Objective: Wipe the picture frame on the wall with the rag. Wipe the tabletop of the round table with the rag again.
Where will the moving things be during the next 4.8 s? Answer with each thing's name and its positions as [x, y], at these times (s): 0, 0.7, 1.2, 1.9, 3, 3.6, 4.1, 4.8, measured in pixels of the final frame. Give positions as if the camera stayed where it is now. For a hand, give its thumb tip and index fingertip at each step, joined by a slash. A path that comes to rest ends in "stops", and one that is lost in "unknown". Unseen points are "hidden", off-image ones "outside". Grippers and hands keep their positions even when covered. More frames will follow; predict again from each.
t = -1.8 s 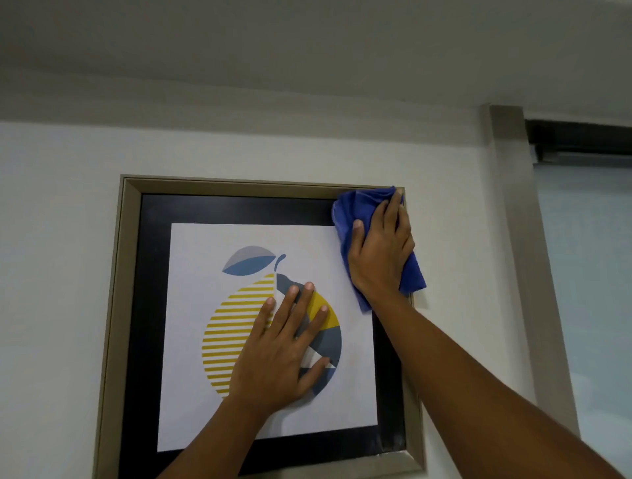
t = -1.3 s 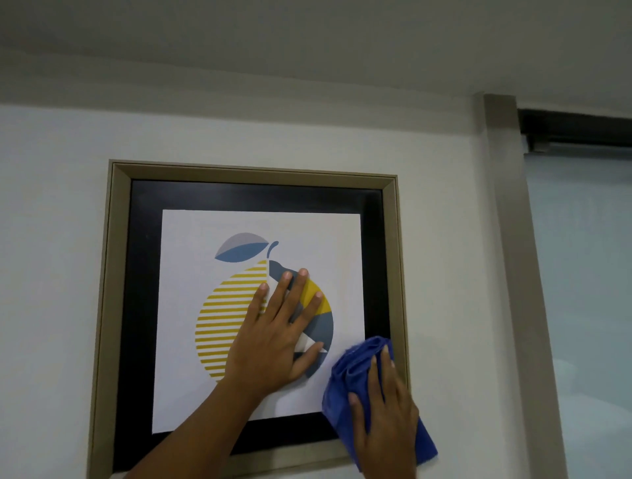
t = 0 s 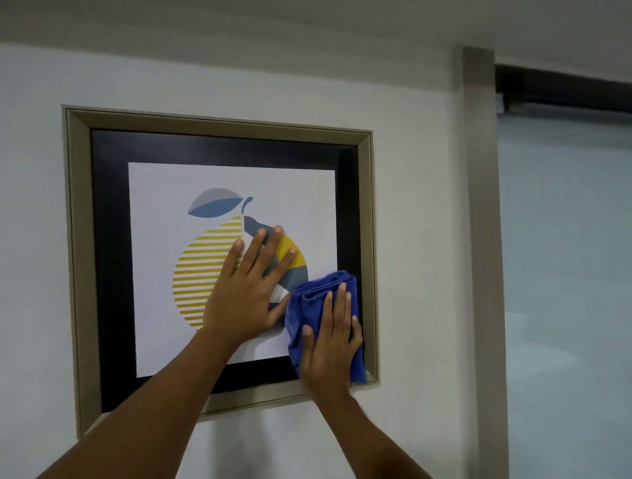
blue rag: [324, 324] [331, 183] [335, 334] [331, 272] [343, 345] [338, 233] [382, 406] outside
left hand: [294, 289]/[287, 243] [291, 286]/[288, 243] [290, 287]/[287, 243] [289, 288]/[287, 244] [289, 289]/[286, 247] [287, 289]/[286, 246] [355, 352]/[346, 301] outside
right hand: [311, 320]/[333, 291] [324, 181]/[340, 150] [325, 328]/[338, 295] [323, 280]/[338, 249] [332, 347]/[346, 314] [318, 233]/[348, 207] [387, 447]/[372, 397] outside

